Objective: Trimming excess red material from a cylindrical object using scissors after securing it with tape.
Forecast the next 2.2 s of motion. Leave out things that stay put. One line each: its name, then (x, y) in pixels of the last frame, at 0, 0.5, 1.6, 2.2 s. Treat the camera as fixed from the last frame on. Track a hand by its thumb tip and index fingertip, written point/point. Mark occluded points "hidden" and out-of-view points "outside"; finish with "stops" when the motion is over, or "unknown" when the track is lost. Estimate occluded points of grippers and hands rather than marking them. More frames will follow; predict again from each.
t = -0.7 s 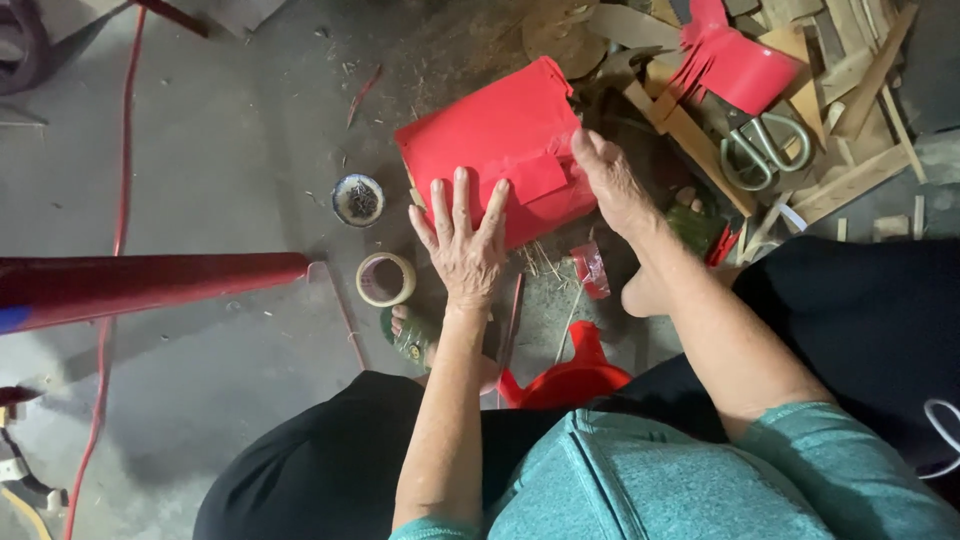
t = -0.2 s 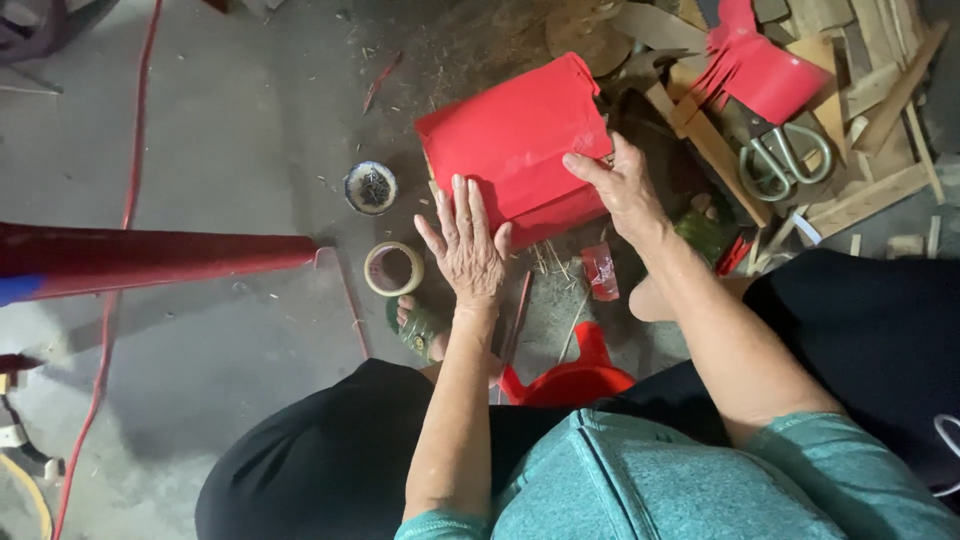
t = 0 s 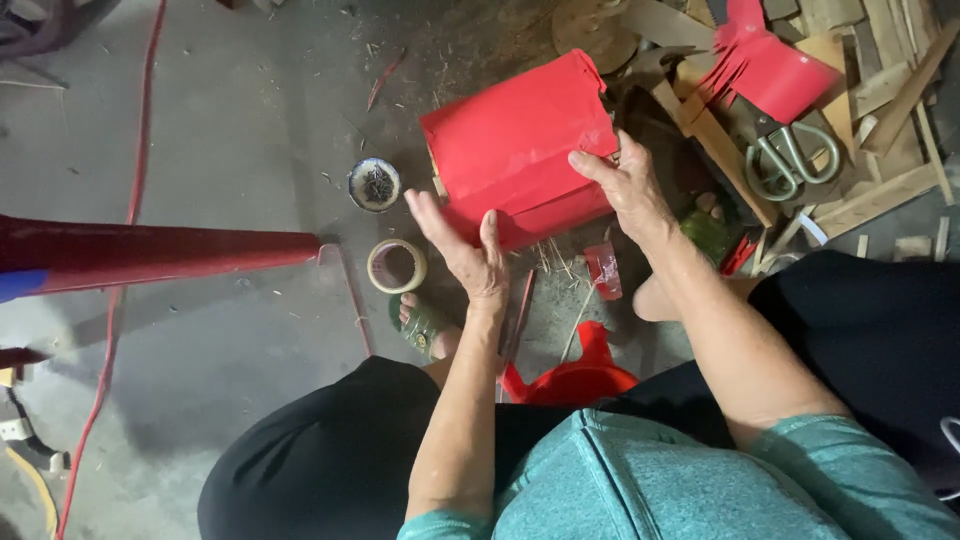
red paper strip: (526, 187) (526, 187) (528, 196) (542, 249)
left hand: (493, 211)/(430, 190) (462, 218)/(449, 206) (456, 197)/(453, 210) (519, 252)/(515, 252)
right hand: (563, 158)/(577, 138) (566, 159)/(578, 136) (575, 175)/(611, 100) (576, 114)/(590, 47)

